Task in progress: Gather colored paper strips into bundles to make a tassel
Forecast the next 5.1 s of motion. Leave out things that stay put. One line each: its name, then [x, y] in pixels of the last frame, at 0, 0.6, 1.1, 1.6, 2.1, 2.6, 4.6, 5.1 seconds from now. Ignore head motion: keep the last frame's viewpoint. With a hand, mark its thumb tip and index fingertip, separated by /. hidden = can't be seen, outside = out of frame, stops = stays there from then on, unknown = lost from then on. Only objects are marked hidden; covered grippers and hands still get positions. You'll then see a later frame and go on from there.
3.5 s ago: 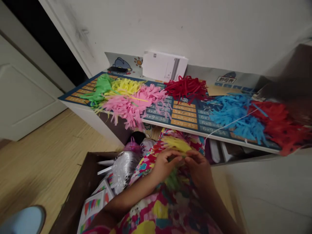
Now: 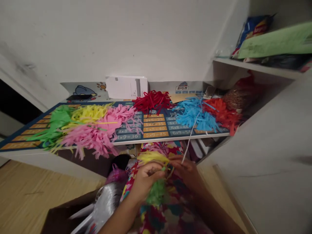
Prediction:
multicolored paper strip bundle: [156, 168] [156, 173] [157, 176] [160, 177] [155, 178] [153, 178] [150, 176] [147, 173]
white string: [191, 135] [203, 167] [216, 177] [184, 188] [159, 179] [156, 181] [177, 180] [165, 179]
left hand: [166, 174]/[163, 174] [172, 176]/[169, 180] [162, 174]/[155, 179] [161, 170]/[159, 168] [156, 174]/[154, 172] [158, 178]/[154, 175] [154, 163]/[153, 164] [161, 164]/[160, 160]
right hand: [173, 161]/[170, 162] [239, 149]/[242, 153] [289, 173]/[290, 173] [186, 170]/[186, 180] [162, 181]/[173, 193] [158, 181]/[172, 190] unknown

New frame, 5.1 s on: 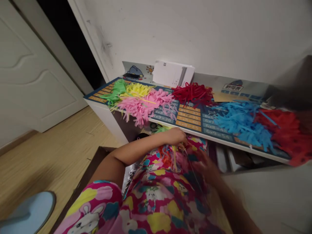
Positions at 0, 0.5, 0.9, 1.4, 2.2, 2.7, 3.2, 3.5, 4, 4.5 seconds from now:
multicolored paper strip bundle: [172, 151] [174, 147] [207, 172] [241, 169] [202, 173] [199, 170] [294, 177] [285, 187] [290, 202] [241, 188]
white string: [189, 162] [189, 157] [189, 151] [207, 126] [273, 153] [224, 157] [257, 133] [269, 152] [264, 156] [257, 189]
left hand: [186, 150]/[186, 146] [160, 154]/[162, 153] [181, 158]/[190, 143] [208, 100]/[206, 103] [225, 157]/[225, 156] [221, 159]/[222, 159] [242, 131]/[240, 130] [266, 147]/[259, 145] [271, 153]/[252, 153] [242, 214]/[254, 208]

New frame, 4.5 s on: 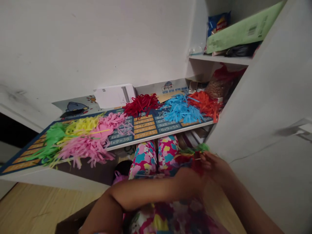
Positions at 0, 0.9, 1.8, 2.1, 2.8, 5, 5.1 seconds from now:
multicolored paper strip bundle: [194, 162] [168, 172] [159, 170] [155, 169] [161, 167] [95, 183] [114, 180]
white string: [201, 156] [181, 151] [198, 177] [206, 187] [169, 152] [156, 163] [146, 166]
left hand: [201, 182]/[206, 171] [178, 154]/[177, 157] unknown
right hand: [203, 152]/[205, 157] [188, 144]/[191, 151] unknown

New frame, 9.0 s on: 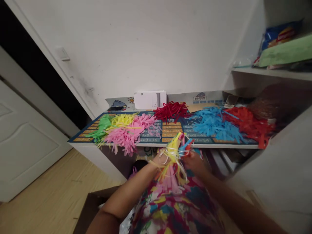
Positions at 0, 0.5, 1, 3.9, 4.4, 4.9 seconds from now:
multicolored paper strip bundle: [175, 158] [183, 135] [185, 129] [189, 130] stops
white string: [173, 153] [180, 136] [183, 124] [186, 124] stops
left hand: [179, 147]/[180, 145] [182, 140]/[178, 127] [184, 121]/[184, 123] [162, 132]/[164, 133] [165, 129]/[164, 130] [173, 139]/[168, 143]
right hand: [179, 151]/[178, 156] [180, 131]/[180, 132] [183, 119]/[185, 119] unknown

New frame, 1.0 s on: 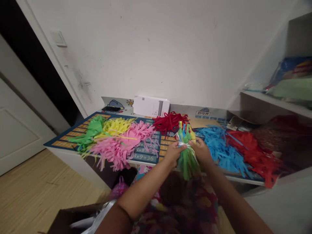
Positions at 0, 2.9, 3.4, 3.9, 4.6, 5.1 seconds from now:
flat white cardboard box: hidden hidden hidden [198, 196] [167, 206] [168, 210]
left hand: [190, 144]/[188, 144] [161, 150]/[163, 151] [165, 148]/[163, 148] [176, 171]/[169, 173] [161, 206]/[159, 211] [163, 203]/[162, 219]

